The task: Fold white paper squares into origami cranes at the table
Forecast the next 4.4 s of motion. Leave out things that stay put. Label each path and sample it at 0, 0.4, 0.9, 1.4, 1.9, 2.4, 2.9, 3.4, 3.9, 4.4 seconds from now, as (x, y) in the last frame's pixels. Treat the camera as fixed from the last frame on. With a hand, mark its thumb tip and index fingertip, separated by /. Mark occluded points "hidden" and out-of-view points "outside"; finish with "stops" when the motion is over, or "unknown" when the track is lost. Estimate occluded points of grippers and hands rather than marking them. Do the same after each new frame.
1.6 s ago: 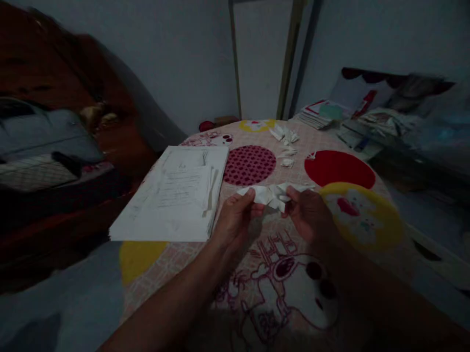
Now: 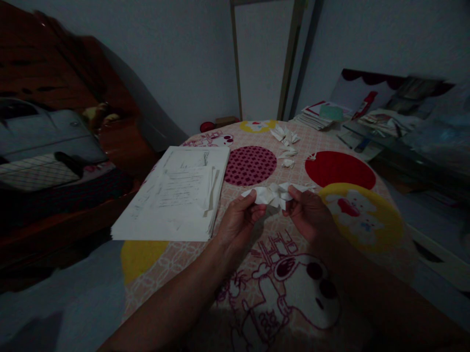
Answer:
left hand: (256, 194)/(257, 194) (257, 193)/(257, 194) (261, 194)/(263, 195) (266, 194)/(262, 197) (262, 193)/(261, 197) (260, 195)/(262, 197) (260, 195)/(262, 196) (259, 194)/(262, 195) (259, 189)/(263, 198) (252, 188)/(257, 196)

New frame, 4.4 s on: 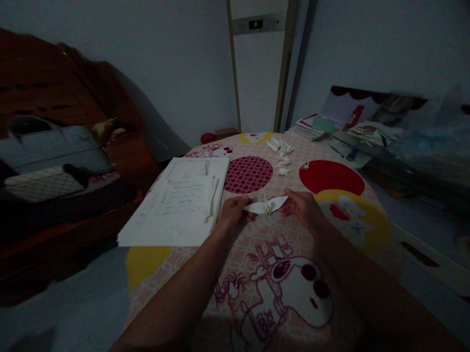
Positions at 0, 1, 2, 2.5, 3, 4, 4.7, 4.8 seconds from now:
white origami crane: (267, 206) (267, 200) (300, 179) stops
left hand: (250, 196)/(254, 203) (247, 200)/(246, 196) (255, 202)/(253, 198) (253, 202)/(252, 199) (254, 203)/(253, 200) (204, 199)/(196, 189) (205, 202)/(194, 193) (206, 204)/(195, 193)
right hand: (281, 189)/(281, 199) (283, 195)/(284, 194) (316, 175)/(318, 176) (327, 174)/(326, 181) (306, 197)/(309, 199) (265, 201)/(262, 205) stops

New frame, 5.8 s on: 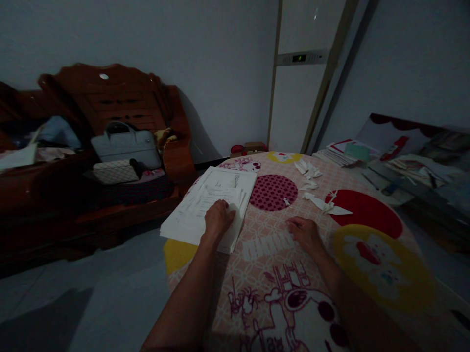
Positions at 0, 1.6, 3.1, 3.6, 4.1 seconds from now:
white paper square with writing: (217, 201) (269, 226) (294, 237) (290, 237) (290, 238)
left hand: (232, 211)/(227, 208) (250, 212)/(246, 212) (280, 249)/(278, 257) (270, 237)/(271, 217) (270, 238)/(275, 225)

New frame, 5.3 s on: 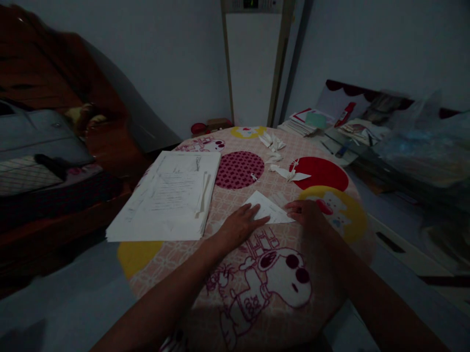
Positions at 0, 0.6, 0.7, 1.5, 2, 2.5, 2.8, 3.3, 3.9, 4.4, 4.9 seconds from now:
white paper square with writing: (264, 209) (262, 207) (262, 207) (261, 207) (261, 208) (255, 210) (255, 210) (258, 210) (257, 209) (268, 227) (272, 230)
left hand: (250, 226)/(267, 219) (252, 227)/(267, 221) (252, 227)/(267, 222) (250, 223)/(264, 215) (260, 223)/(261, 204) (226, 227)/(241, 208) (229, 215)/(239, 203) (235, 216)/(241, 202) (243, 221)/(249, 210) (238, 235)/(256, 213) (248, 238)/(263, 229)
right hand: (291, 214)/(285, 208) (275, 220)/(272, 221) (276, 221)/(274, 222) (271, 219)/(268, 220) (270, 220)/(270, 220) (270, 220)/(270, 220) (270, 220)/(270, 220) (279, 218)/(276, 206) (280, 212)/(278, 205) (288, 217)/(290, 216) (289, 236)/(284, 224)

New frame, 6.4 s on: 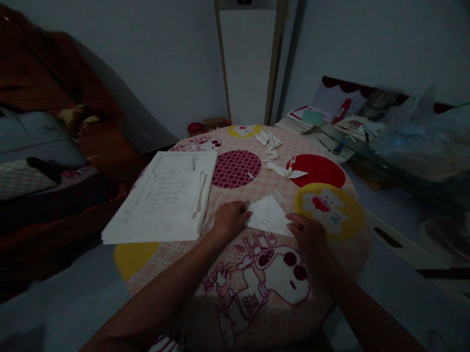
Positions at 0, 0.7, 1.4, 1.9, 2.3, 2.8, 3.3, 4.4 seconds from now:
left hand: (249, 212)/(246, 215) (251, 209)/(244, 212) (250, 209)/(244, 211) (255, 214)/(267, 209) (268, 226)/(271, 210) (268, 227)/(271, 211) (268, 227)/(272, 211) (250, 225)/(260, 208)
right hand: (290, 224)/(285, 217) (291, 224)/(284, 221) (290, 224)/(284, 221) (290, 224)/(284, 222) (301, 228)/(294, 228) (276, 225)/(272, 228) (279, 231)/(277, 232) (281, 233)/(282, 232)

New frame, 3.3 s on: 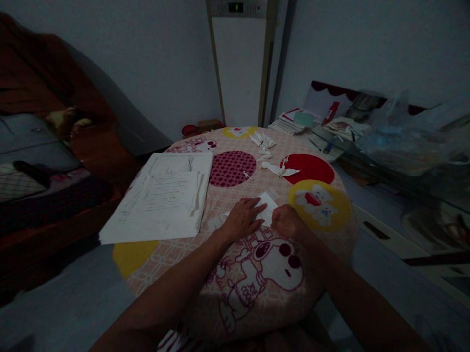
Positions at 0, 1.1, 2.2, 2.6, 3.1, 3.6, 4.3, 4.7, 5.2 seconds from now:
white paper square with writing: (267, 208) (263, 209) (265, 211) (264, 209) (263, 204) (264, 195) (260, 218) (260, 213) (258, 213)
left hand: (263, 222)/(266, 207) (247, 221)/(255, 205) (242, 216)/(250, 200) (244, 215)/(248, 196) (243, 209)/(247, 191) (242, 206)/(244, 187) (240, 208)/(246, 195) (263, 252)/(265, 223) (251, 244)/(262, 230)
right hand: (274, 225)/(272, 227) (275, 227)/(277, 226) (292, 225)/(290, 221) (292, 223)/(294, 227) (298, 205)/(301, 205) (286, 204)/(281, 203) (280, 210)/(286, 217) (283, 215)/(283, 212) (287, 240)/(271, 230)

